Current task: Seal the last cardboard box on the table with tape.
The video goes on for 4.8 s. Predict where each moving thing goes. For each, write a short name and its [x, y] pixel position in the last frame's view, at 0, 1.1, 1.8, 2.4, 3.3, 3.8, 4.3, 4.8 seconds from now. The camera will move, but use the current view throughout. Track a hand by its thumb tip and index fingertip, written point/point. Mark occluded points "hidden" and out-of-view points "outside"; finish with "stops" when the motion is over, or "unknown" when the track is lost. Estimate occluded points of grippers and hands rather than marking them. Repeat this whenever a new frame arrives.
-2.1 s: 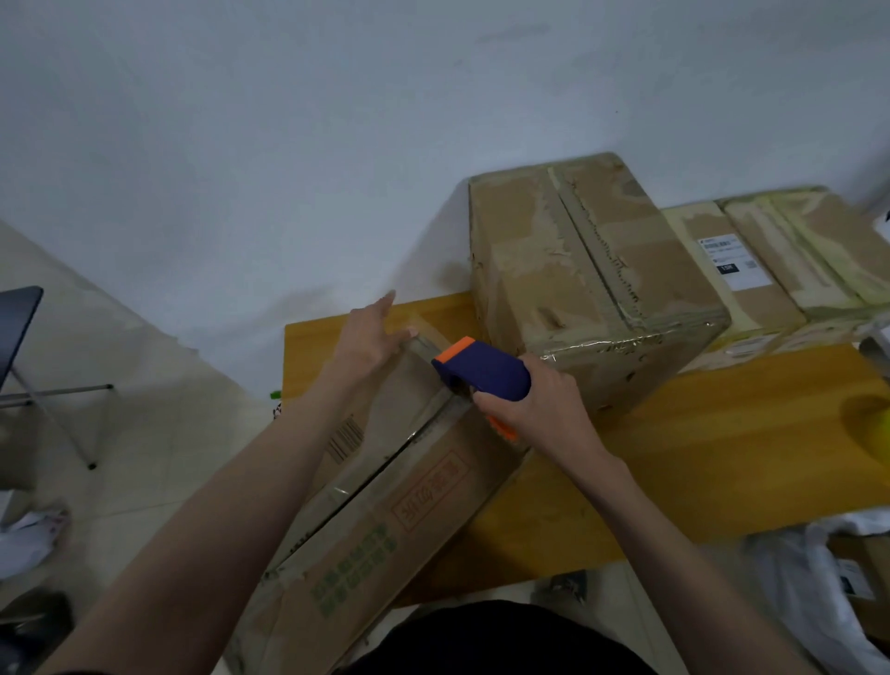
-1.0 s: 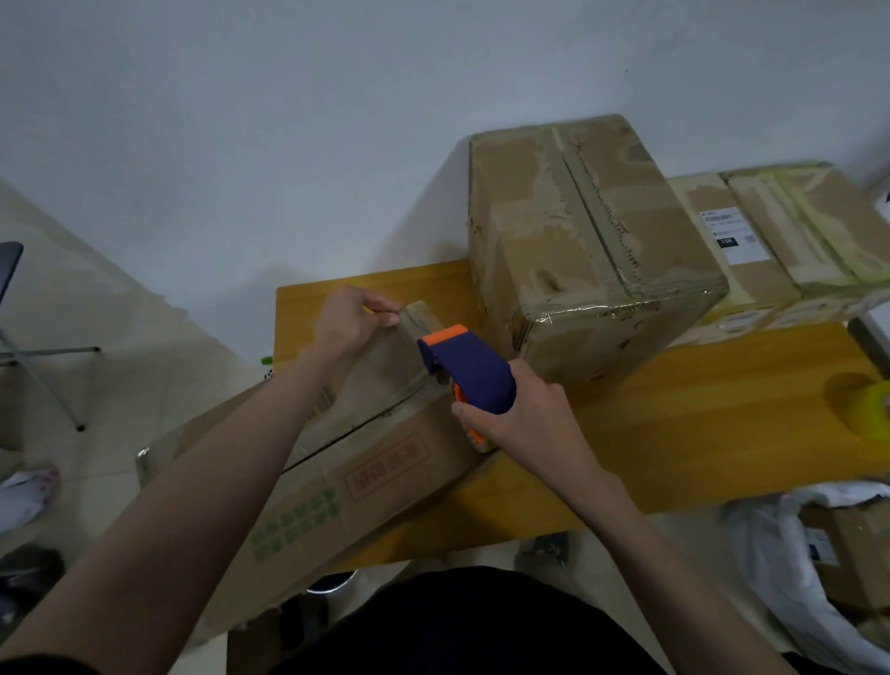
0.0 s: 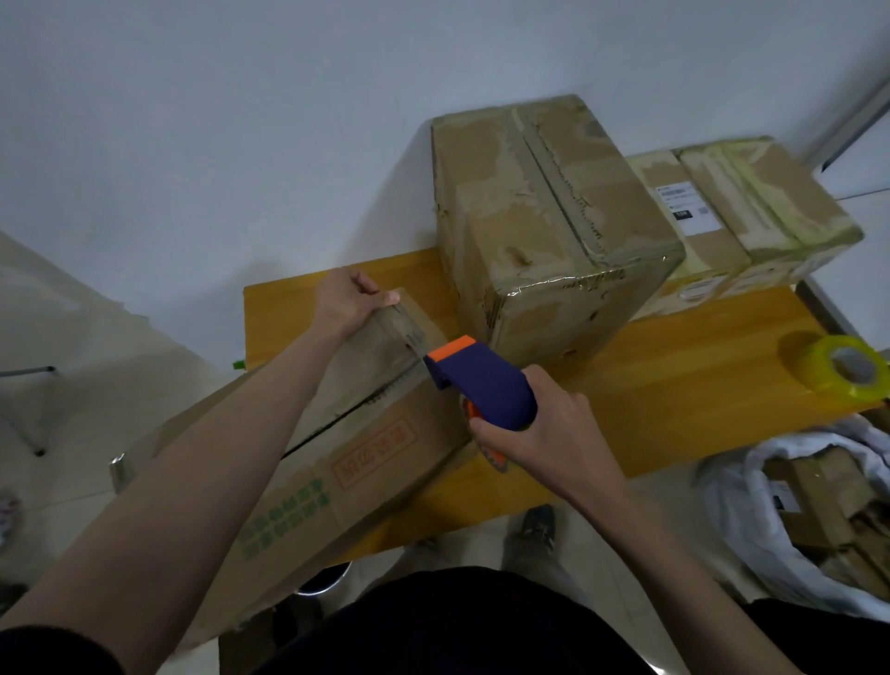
cardboard box with red and green print: [309, 452] [302, 447] [304, 452] [311, 455] [307, 431] stops
blue and orange tape dispenser: [484, 388] [467, 355] [515, 378] [530, 394] [563, 412] [544, 399] [567, 425] [517, 407]
left hand: [400, 296]/[374, 295] [396, 334]/[399, 287] [408, 348]/[412, 296] [454, 390]/[454, 332] [457, 403]/[450, 317] [462, 389]/[466, 333] [456, 388]/[464, 332] [463, 390]/[474, 342]
right hand: [470, 421]/[505, 399] [457, 392]/[490, 359] [507, 420]/[534, 367] [519, 423]/[550, 373] [561, 442]/[586, 400] [539, 433]/[565, 388] [569, 450]/[573, 387] [506, 419]/[497, 374]

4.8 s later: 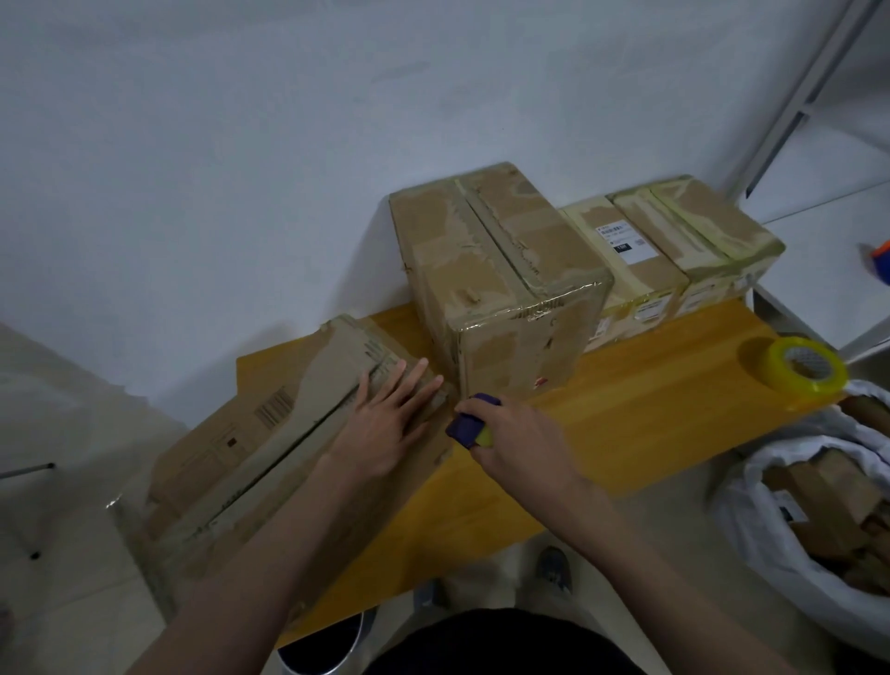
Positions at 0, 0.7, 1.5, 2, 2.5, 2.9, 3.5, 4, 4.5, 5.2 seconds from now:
cardboard box with red and green print: [285, 470] [285, 467] [266, 472] [265, 462] [267, 462] [267, 459] [268, 466] [272, 466] [272, 464] [295, 468]
blue and orange tape dispenser: [476, 425] [506, 410] [493, 402] [480, 390] [489, 390] [471, 383] [444, 372] [429, 374] [437, 376] [458, 377]
left hand: [432, 419]/[438, 374] [442, 392]/[434, 375] [431, 429]/[392, 380] [429, 432]/[429, 416] [440, 427]/[432, 425] [413, 406]/[415, 397] [368, 356]/[364, 342] [367, 361]/[355, 328] [356, 346]/[364, 319] [388, 368]/[378, 367]
right hand: [467, 436]/[455, 397] [500, 418]/[496, 383] [497, 405]/[483, 371] [482, 393]/[471, 357] [491, 396]/[480, 360] [478, 389]/[468, 350] [449, 377]/[444, 338] [435, 380]/[433, 340] [444, 380]/[445, 341] [468, 380]/[465, 341]

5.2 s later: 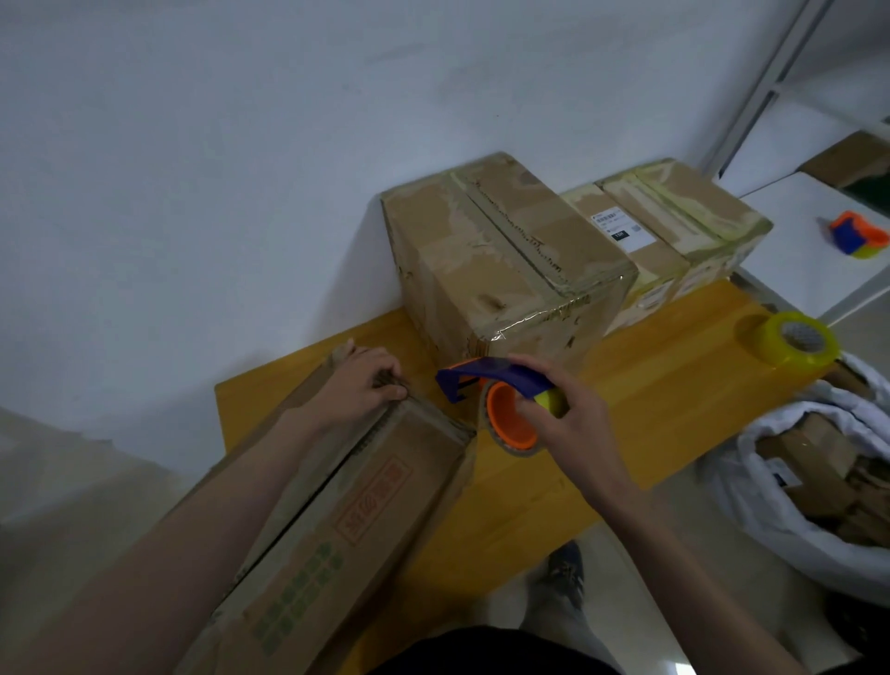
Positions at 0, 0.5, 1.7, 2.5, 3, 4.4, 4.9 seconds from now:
cardboard box with red and green print: [317, 515] [304, 524] [334, 495] [392, 437] [379, 443] [351, 404] [352, 370]
blue and orange tape dispenser: [506, 397] [536, 411] [438, 391] [435, 397] [447, 398] [432, 358] [405, 346]
left hand: [409, 388]/[394, 387] [452, 418]/[438, 405] [342, 411]/[268, 370] [337, 382]/[286, 341] [296, 377]/[259, 380] [373, 432]/[319, 385] [387, 466]/[321, 377]
right hand: [517, 399]/[511, 356] [551, 420]/[540, 375] [453, 392]/[442, 351] [447, 407]/[439, 363] [461, 409]/[456, 369] [440, 370]/[446, 334] [409, 363]/[420, 325]

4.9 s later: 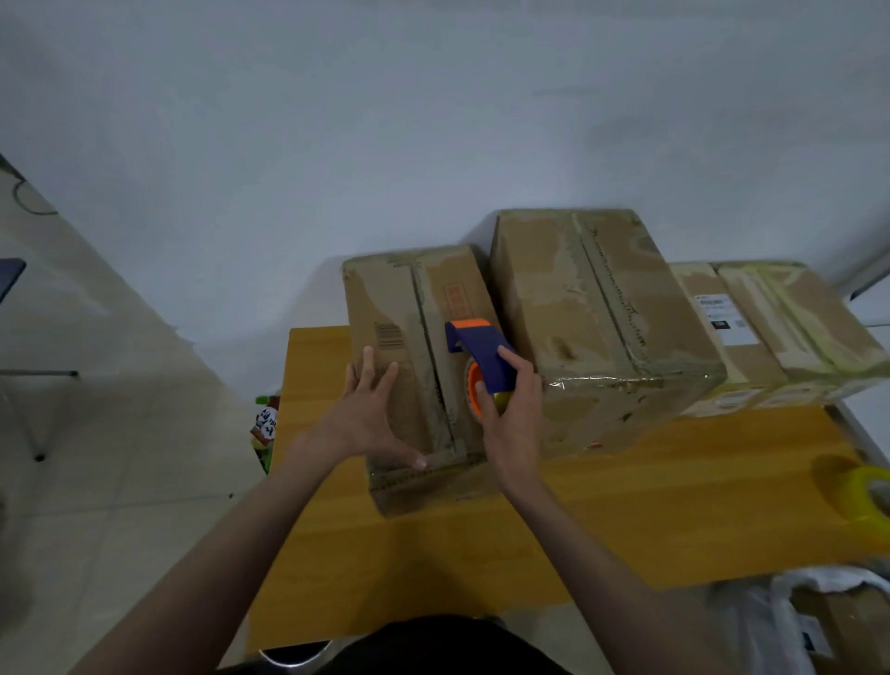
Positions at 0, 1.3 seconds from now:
cardboard box with red and green print: [424, 365] [461, 381]
blue and orange tape dispenser: [483, 362] [563, 501]
left hand: [427, 463]/[394, 360] [484, 501]/[448, 455]
right hand: [481, 379]/[503, 349] [601, 519]/[601, 472]

